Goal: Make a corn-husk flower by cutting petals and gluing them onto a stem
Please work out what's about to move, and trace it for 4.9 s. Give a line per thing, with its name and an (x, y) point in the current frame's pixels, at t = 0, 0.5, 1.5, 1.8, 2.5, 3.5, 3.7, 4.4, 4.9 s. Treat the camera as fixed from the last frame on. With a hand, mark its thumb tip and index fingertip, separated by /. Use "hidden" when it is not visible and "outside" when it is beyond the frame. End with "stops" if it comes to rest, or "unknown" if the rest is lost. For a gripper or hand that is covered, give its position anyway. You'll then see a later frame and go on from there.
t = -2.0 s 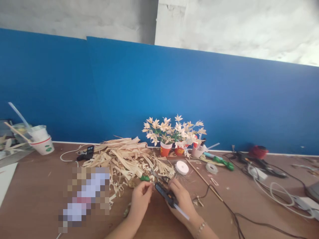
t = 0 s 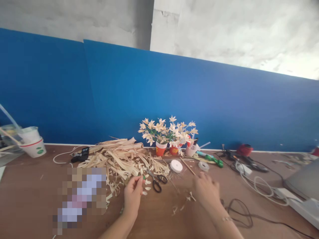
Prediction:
small corn-husk petal: (148, 189) (147, 185) (147, 177) (148, 177) (148, 178) (149, 177) (149, 177) stops
left hand: (143, 177)/(144, 179) (143, 177)/(144, 180) (147, 180)/(147, 182) (147, 181)/(148, 183) (147, 183)/(148, 183) (149, 181)/(149, 186) (150, 182)/(149, 182) stops
right hand: (195, 186)/(192, 185) (153, 187)/(147, 187) (151, 177)/(149, 179) (151, 177)/(149, 179) (151, 177)/(149, 177) (151, 174)/(150, 175) (151, 173)/(151, 177) (150, 177)/(149, 177) (149, 178)/(149, 177)

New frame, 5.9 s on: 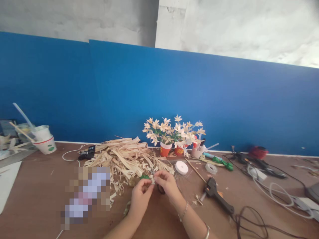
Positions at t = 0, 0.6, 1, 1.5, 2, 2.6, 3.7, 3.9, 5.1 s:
left hand: (153, 185)/(152, 185) (152, 184)/(152, 185) (151, 184)/(152, 186) (152, 184)/(153, 184) (149, 180)/(149, 181) (149, 180)/(149, 181) (151, 182)/(151, 183) stops

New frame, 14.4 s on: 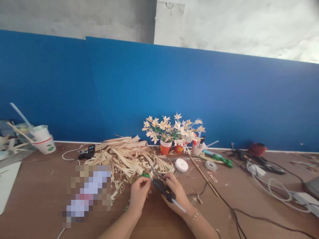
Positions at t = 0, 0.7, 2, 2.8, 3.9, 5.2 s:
black hot glue gun: (163, 189) (164, 189) (164, 189) (169, 186) (210, 184) (210, 184)
small corn-husk flower on thin stem: (151, 178) (151, 178) (151, 177) (157, 182) (147, 175) (149, 176)
left hand: (152, 179)/(151, 183) (152, 179)/(152, 183) (152, 179)/(152, 182) (156, 184)/(156, 187) (146, 175)/(146, 176) (150, 177)/(151, 178)
right hand: (166, 193)/(165, 191) (166, 192)/(165, 191) (167, 192)/(165, 190) (170, 184)/(168, 182) (163, 176)/(163, 179) (154, 176)/(151, 176)

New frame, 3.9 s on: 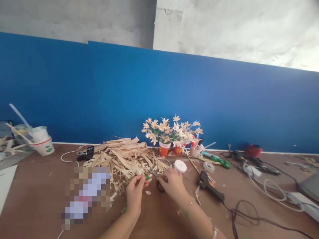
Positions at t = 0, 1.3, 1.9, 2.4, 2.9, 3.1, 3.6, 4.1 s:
left hand: (145, 177)/(146, 177) (150, 178)/(150, 179) (151, 179)/(151, 180) (150, 179)/(151, 180) (150, 179)/(151, 180) (151, 179)/(151, 180) (153, 180)/(153, 180) (150, 179)/(151, 180)
right hand: (162, 178)/(163, 181) (154, 177)/(150, 177) (153, 178)/(150, 177) (153, 178)/(150, 178) (154, 177)/(151, 173) (156, 176)/(152, 173) (156, 177)/(152, 179) (153, 178)/(154, 186)

